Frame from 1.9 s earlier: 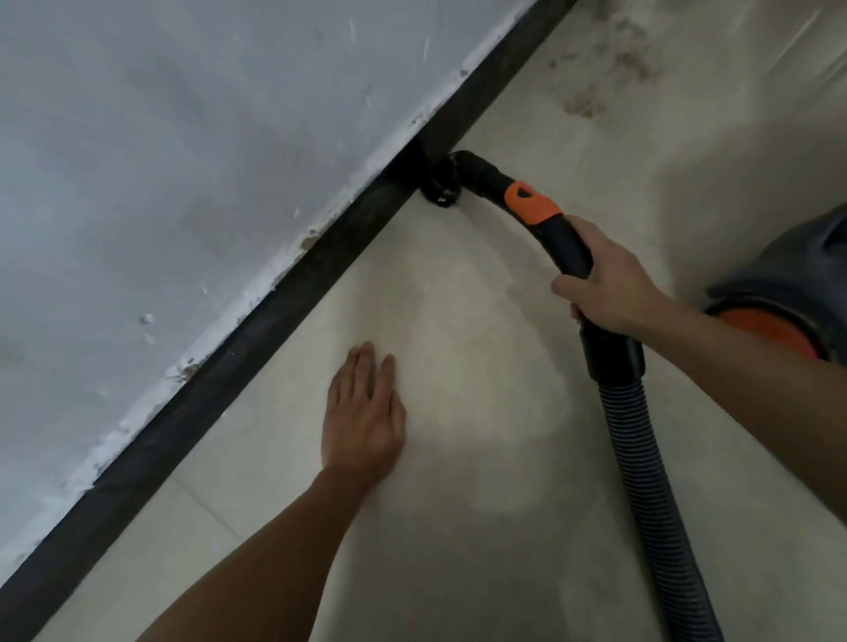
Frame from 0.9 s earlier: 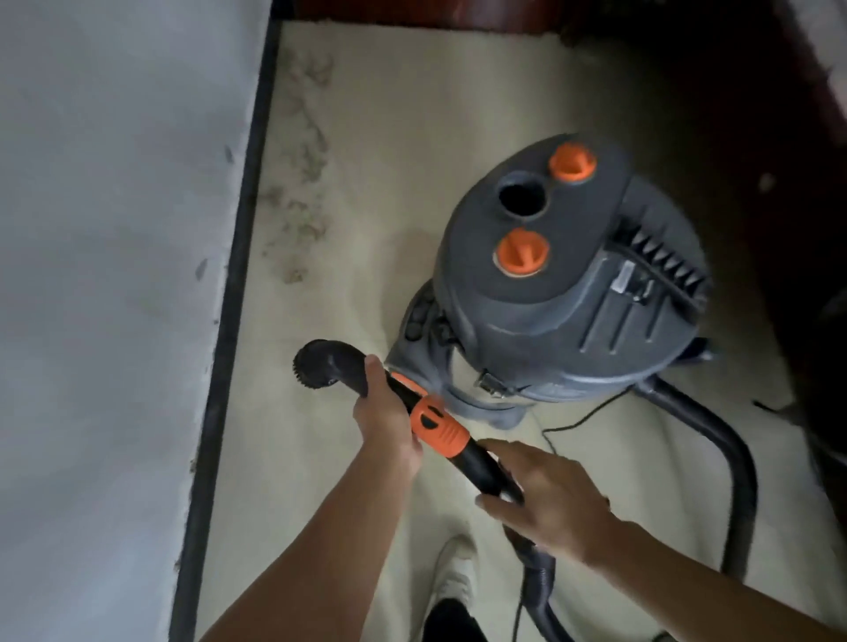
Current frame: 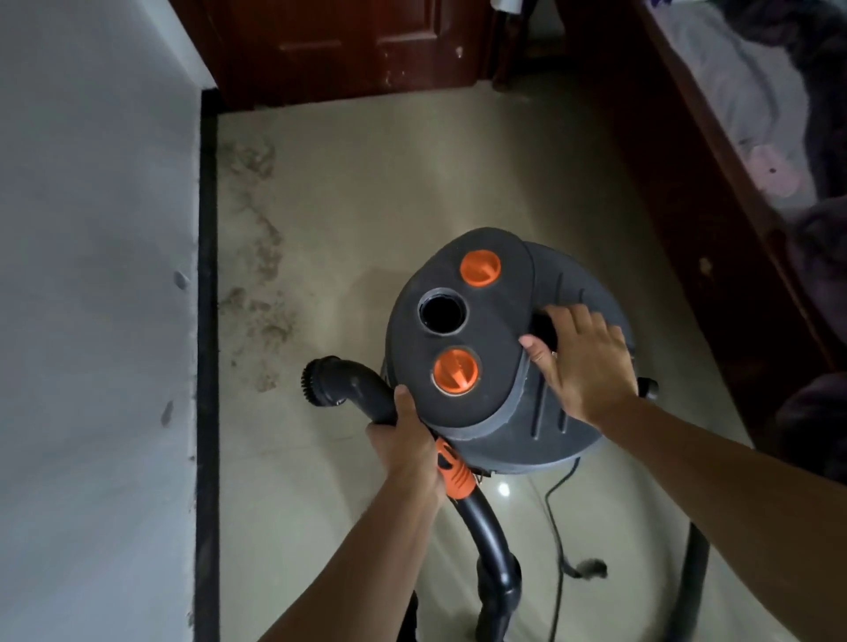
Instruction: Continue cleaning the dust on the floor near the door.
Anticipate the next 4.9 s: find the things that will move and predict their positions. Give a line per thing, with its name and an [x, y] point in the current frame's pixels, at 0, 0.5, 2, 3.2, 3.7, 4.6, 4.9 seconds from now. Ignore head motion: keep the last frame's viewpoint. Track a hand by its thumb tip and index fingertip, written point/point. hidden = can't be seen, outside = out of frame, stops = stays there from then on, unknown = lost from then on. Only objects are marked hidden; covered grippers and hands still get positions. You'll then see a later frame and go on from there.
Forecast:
black vacuum hose wand with orange slider and brush nozzle: [454, 473] [450, 278] [321, 361] [363, 396] [341, 370] [257, 378] [263, 360]
gray and steel canister vacuum cleaner with orange wheels: [503, 351] [506, 249] [416, 261] stops
left hand: [406, 389]/[409, 406] [416, 209]/[414, 230] [255, 330]/[272, 340] [290, 458]/[282, 453] [272, 461]/[255, 453] stops
right hand: [528, 334]/[549, 319] [518, 157]/[540, 154] [359, 391]/[352, 366] [388, 418]/[379, 405] [361, 391]/[360, 371] [289, 393]/[279, 376] [293, 375]/[285, 357]

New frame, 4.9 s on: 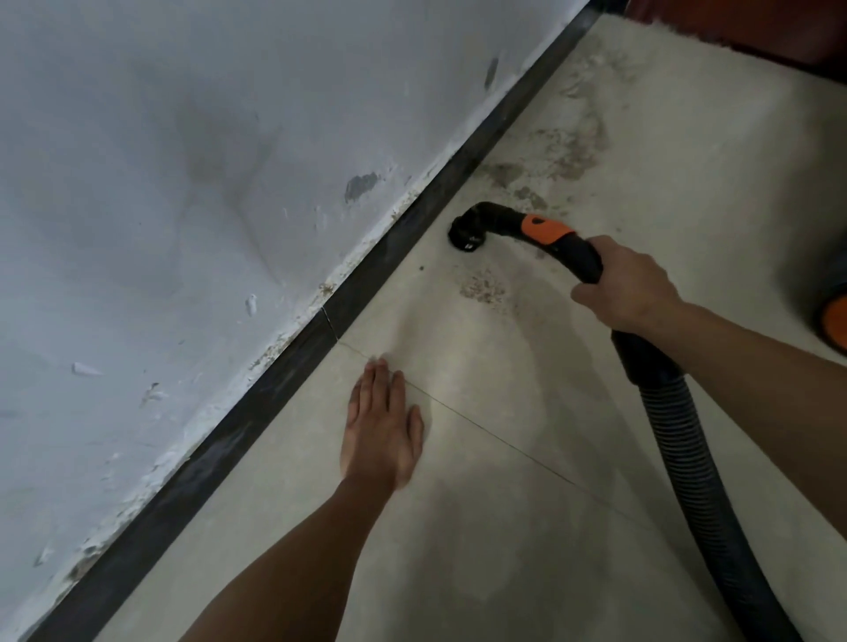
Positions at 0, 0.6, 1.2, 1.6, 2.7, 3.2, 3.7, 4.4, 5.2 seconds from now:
black vacuum hose wand with orange slider and brush nozzle: [545, 230] [504, 263] [584, 279] [642, 309] [755, 314] [643, 194] [633, 173] [612, 183] [589, 163]
left hand: [415, 402]/[394, 369] [415, 404]/[395, 368] [415, 405]/[393, 373] [415, 406]/[392, 374] [478, 327]/[464, 303] [478, 297]/[458, 279] [481, 292]/[458, 276] [483, 288]/[458, 272] [483, 287]/[459, 269]
right hand: [573, 291]/[579, 254] [541, 322]/[539, 284] [635, 342]/[626, 303] [690, 385]/[681, 338] [764, 388]/[786, 371] [659, 251]/[670, 234] [652, 225]/[660, 209] [637, 233]/[646, 213] [611, 212]/[621, 194]

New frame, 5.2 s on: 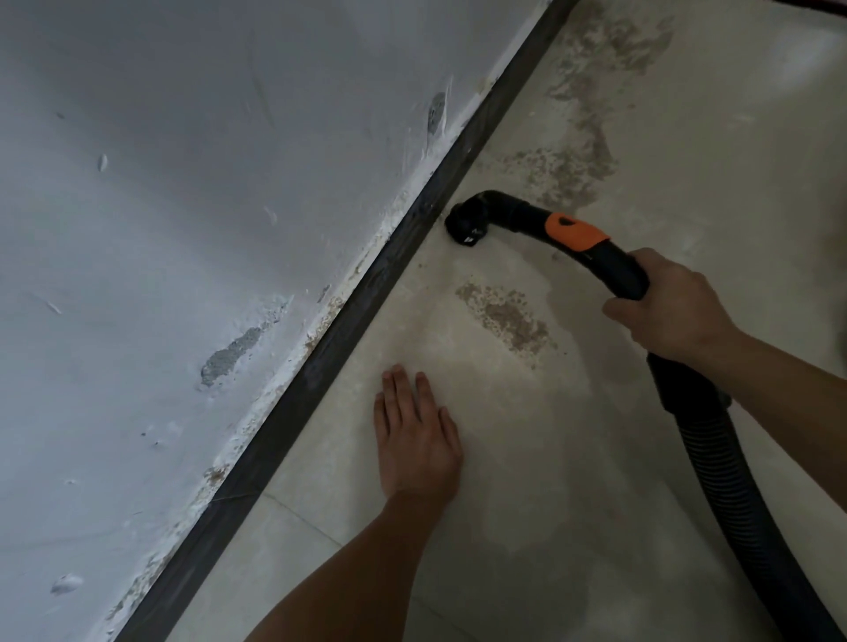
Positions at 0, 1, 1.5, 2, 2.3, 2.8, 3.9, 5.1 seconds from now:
black vacuum hose wand with orange slider and brush nozzle: [574, 233] [542, 267] [638, 279] [701, 321] [739, 393] [629, 350] [835, 411] [743, 269]
left hand: [441, 406]/[415, 372] [440, 407]/[415, 376] [439, 409]/[415, 375] [440, 408]/[414, 373] [438, 410]/[414, 375] [439, 411]/[414, 375] [487, 347]/[457, 326] [491, 345]/[458, 321]
right hand: [606, 304]/[619, 275] [588, 336]/[590, 299] [688, 362]/[689, 324] [763, 418]/[760, 375] [819, 508]/[808, 448] [670, 439]/[678, 394] [844, 508]/outside [744, 352]/[769, 321]

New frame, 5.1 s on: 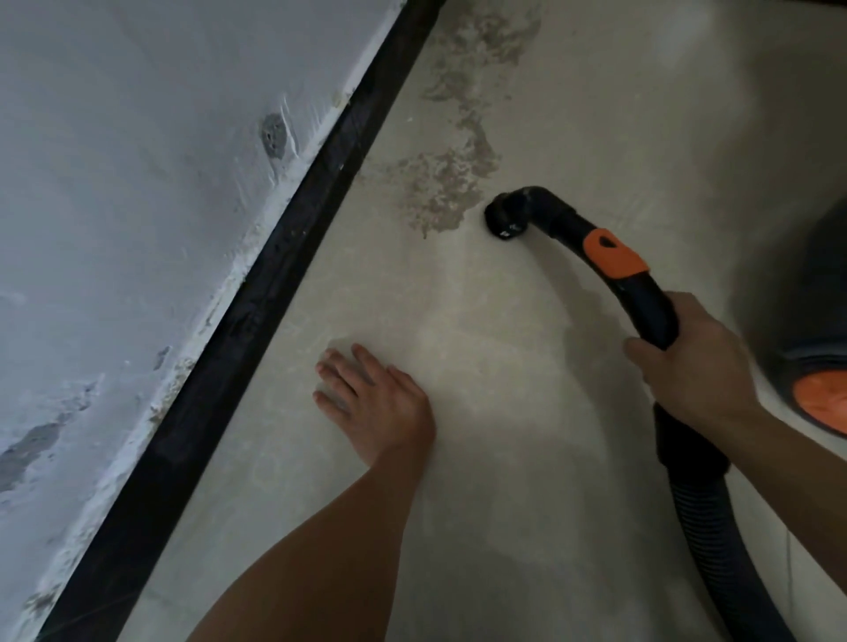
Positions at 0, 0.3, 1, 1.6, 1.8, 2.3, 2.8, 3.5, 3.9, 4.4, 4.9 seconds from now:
black vacuum hose wand with orange slider and brush nozzle: [614, 254] [583, 224] [575, 229] [588, 251] [543, 247] [521, 208] [476, 164] [459, 199] [530, 214] [534, 167] [445, 144]
right hand: [628, 340]/[648, 303] [606, 306]/[618, 275] [594, 311]/[610, 272] [608, 336]/[620, 290] [579, 323]/[584, 277] [564, 276]/[565, 232] [510, 236]/[516, 200] [509, 262]/[501, 226] [581, 281]/[582, 252] [565, 239]/[579, 220] [473, 216]/[490, 195]

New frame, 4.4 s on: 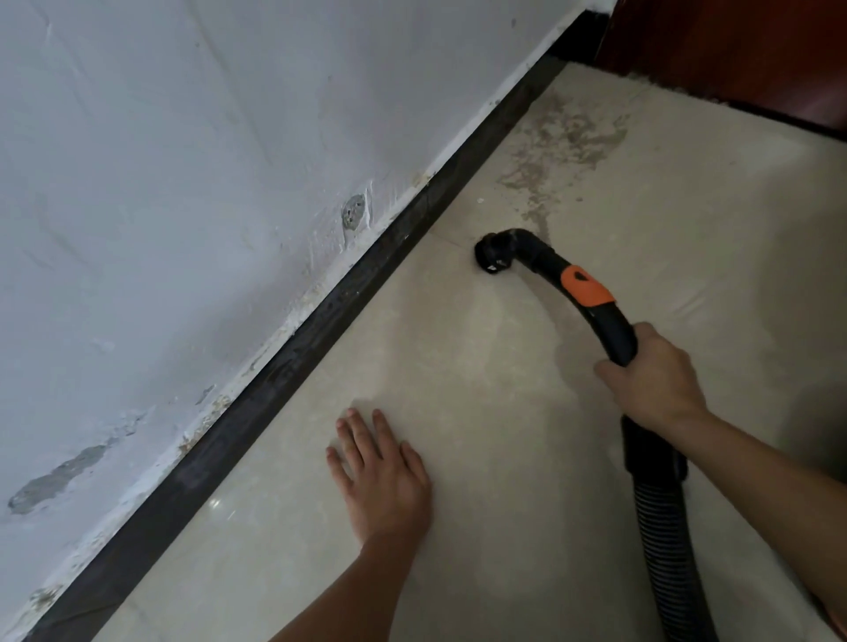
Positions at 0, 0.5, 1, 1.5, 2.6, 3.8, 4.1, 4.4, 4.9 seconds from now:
black vacuum hose wand with orange slider and brush nozzle: [586, 287] [505, 248] [516, 298] [667, 447] [754, 480] outside [800, 200] [750, 285] [669, 314]
gray and steel canister vacuum cleaner with orange wheels: [824, 604] [824, 604] [824, 604] [824, 604] hidden [814, 323] stops
left hand: [402, 444]/[370, 411] [402, 444]/[372, 415] [401, 442]/[369, 410] [406, 446]/[374, 420] [744, 384]/[690, 391] outside/[776, 85] [655, 142]/[620, 184] [482, 278]/[461, 283] [468, 305]/[455, 276]
right hand: [603, 364]/[621, 349] [517, 320]/[537, 304] [536, 375]/[558, 358] [708, 551]/[735, 523] outside outside [795, 353]/[807, 342] [756, 385]/[781, 379] [680, 406]/[694, 394]

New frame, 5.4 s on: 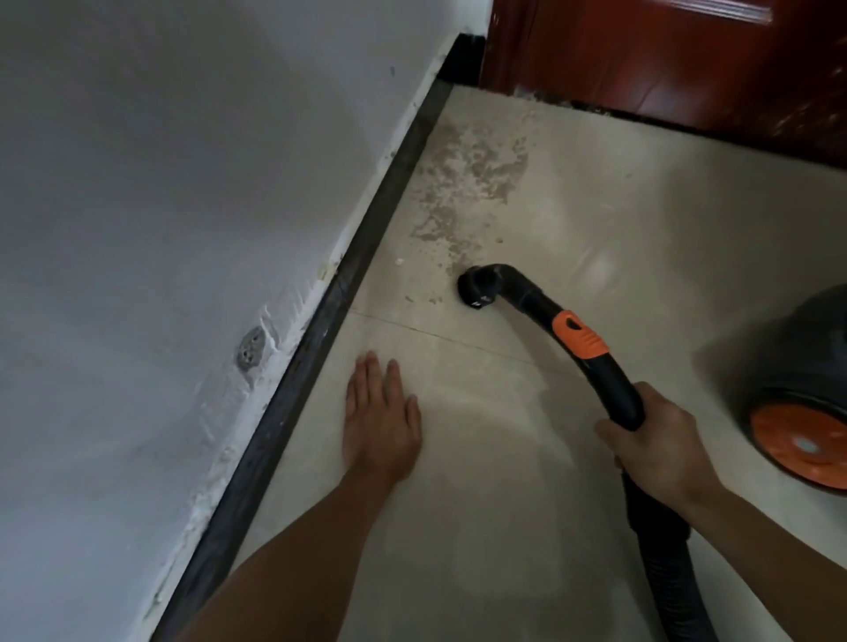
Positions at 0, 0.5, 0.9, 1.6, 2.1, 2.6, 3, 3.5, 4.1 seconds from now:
black vacuum hose wand with orange slider and brush nozzle: [578, 335] [540, 316] [497, 289] [630, 329] [538, 294] [548, 254] [487, 230] [604, 321] [580, 236]
left hand: [410, 394]/[386, 359] [410, 394]/[377, 359] [409, 395]/[376, 364] [406, 397]/[376, 362] [407, 395]/[377, 359] [408, 393]/[378, 358] [407, 395]/[378, 364] [408, 399]/[384, 372] [427, 279]/[408, 262]
right hand: [599, 428]/[613, 416] [570, 395]/[583, 383] [533, 363]/[545, 350] [659, 418]/[679, 408] [575, 372]/[589, 358] [563, 327]/[578, 316] [508, 302]/[526, 288] [634, 406]/[658, 397] [593, 307]/[612, 297]

